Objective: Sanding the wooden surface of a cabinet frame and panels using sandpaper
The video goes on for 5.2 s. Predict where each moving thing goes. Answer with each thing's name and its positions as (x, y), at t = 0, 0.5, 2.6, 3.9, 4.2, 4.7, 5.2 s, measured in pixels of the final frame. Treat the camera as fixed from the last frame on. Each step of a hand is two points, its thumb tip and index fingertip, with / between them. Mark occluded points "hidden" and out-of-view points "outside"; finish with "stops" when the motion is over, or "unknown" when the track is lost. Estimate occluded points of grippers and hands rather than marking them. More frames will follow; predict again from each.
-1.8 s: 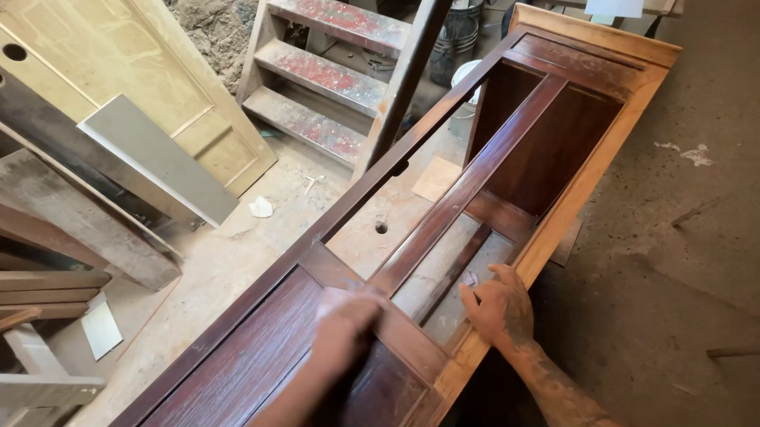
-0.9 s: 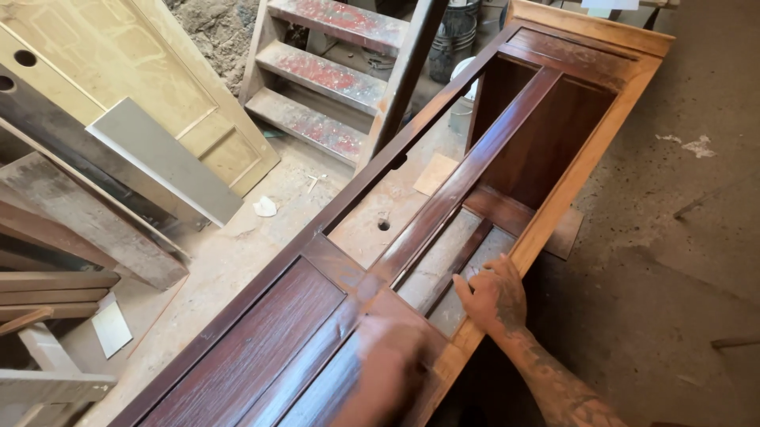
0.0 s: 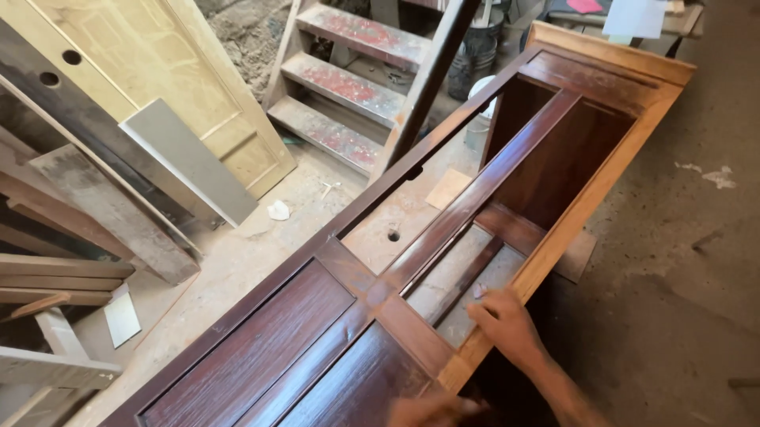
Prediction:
folded sandpaper sheet: (457, 409) (411, 391) (463, 339) (435, 322) (409, 307) (446, 333) (400, 292)
left hand: (473, 402)/(482, 413) (389, 379)/(393, 363) (476, 348)/(490, 365) (355, 390)/(381, 407) stops
right hand: (468, 303)/(483, 318) (421, 412)/(407, 402) (460, 335)/(462, 328) (421, 312)/(428, 328) (414, 322)/(410, 311) (435, 329)/(439, 339) (390, 277)/(393, 301)

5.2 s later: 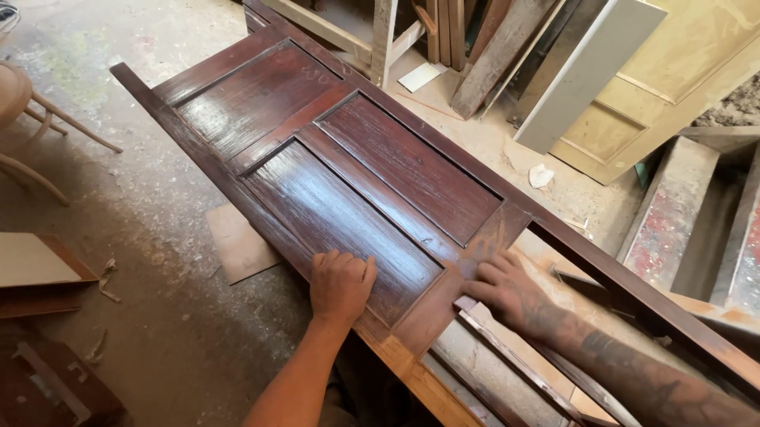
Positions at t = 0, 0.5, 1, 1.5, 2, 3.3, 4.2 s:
folded sandpaper sheet: (470, 300) (442, 343) (427, 363) (466, 307) (469, 305) (435, 350) (418, 367)
right hand: (487, 288)/(460, 291) (439, 324)/(451, 333) (430, 359)/(413, 344) (469, 296)/(457, 301) (479, 292)/(452, 290) (434, 338)/(426, 349) (399, 380)/(405, 376)

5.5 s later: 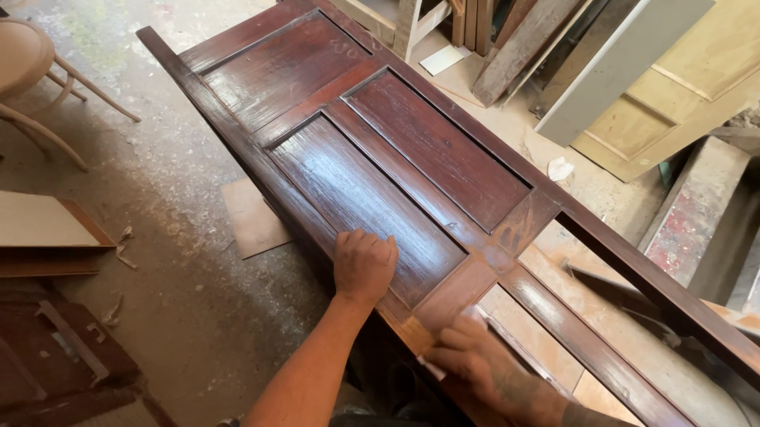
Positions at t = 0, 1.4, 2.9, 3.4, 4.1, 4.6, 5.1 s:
folded sandpaper sheet: (442, 356) (460, 329) (463, 293) (469, 276) (452, 299) (470, 276) (417, 330)
right hand: (425, 367)/(423, 360) (431, 355)/(424, 336) (473, 292)/(445, 281) (469, 278)/(457, 266) (450, 295)/(463, 298) (457, 285)/(463, 263) (422, 332)/(413, 314)

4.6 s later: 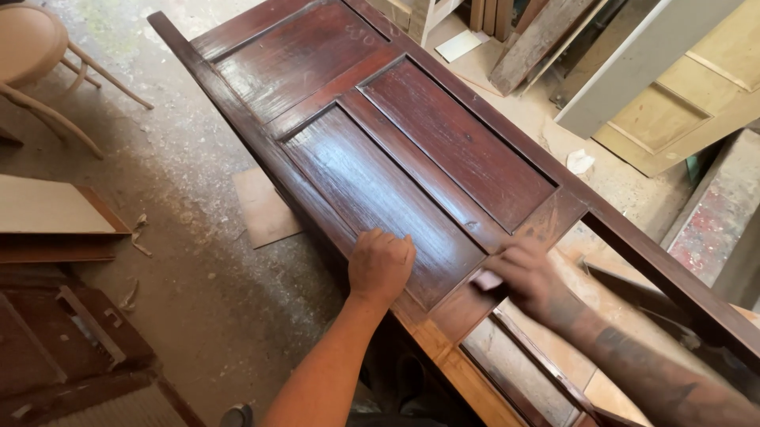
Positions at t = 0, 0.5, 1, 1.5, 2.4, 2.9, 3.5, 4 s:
folded sandpaper sheet: (488, 279) (431, 334) (467, 298) (505, 262) (460, 303) (495, 265) (470, 290) (500, 258)
right hand: (473, 287)/(480, 265) (437, 336)/(427, 317) (472, 281)/(478, 292) (498, 270)/(492, 254) (469, 296)/(454, 292) (502, 261)/(487, 251) (463, 299)/(461, 283) (500, 258)/(491, 249)

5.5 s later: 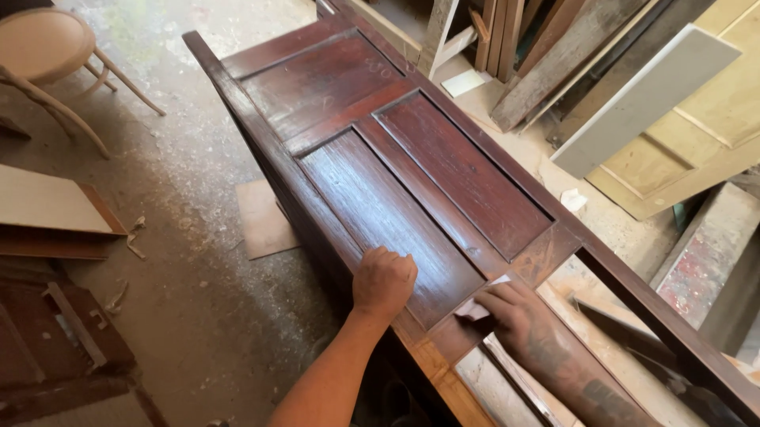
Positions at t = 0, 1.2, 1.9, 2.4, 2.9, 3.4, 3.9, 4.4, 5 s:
folded sandpaper sheet: (480, 300) (449, 333) (497, 290) (522, 270) (445, 327) (463, 322) (499, 282) (501, 277) (418, 359)
right hand: (472, 316)/(471, 298) (455, 328)/(444, 319) (507, 298)/(480, 281) (519, 278)/(524, 258) (431, 364)/(419, 335) (461, 361)/(443, 332) (499, 307)/(479, 290) (483, 310)/(479, 282) (413, 401)/(396, 378)

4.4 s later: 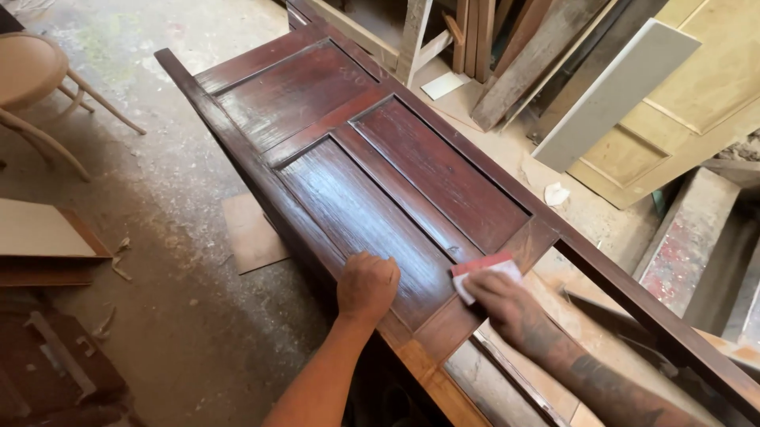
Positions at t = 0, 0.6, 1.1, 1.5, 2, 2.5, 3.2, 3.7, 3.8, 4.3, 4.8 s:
folded sandpaper sheet: (484, 275) (403, 361) (432, 371) hidden hidden hidden hidden (504, 361) (520, 369) (449, 384) (442, 354)
left hand: (387, 262)/(383, 283) (391, 257)/(382, 279) (461, 384)/(478, 361) (432, 331)/(425, 303) (508, 286)/(495, 263) (481, 308)/(472, 288) (532, 263)/(516, 240) (550, 381)/(498, 387) (514, 403)/(517, 394) (391, 283)/(365, 286) (391, 277)/(367, 283)
right hand: (469, 308)/(463, 281) (400, 404)/(383, 381) (434, 388)/(452, 331) (585, 350)/(595, 328) (583, 347)/(575, 355) (581, 348)/(570, 364) (579, 348)/(573, 355) (521, 370)/(499, 345) (515, 382)/(514, 359) (431, 365)/(446, 379) (428, 337)/(439, 359)

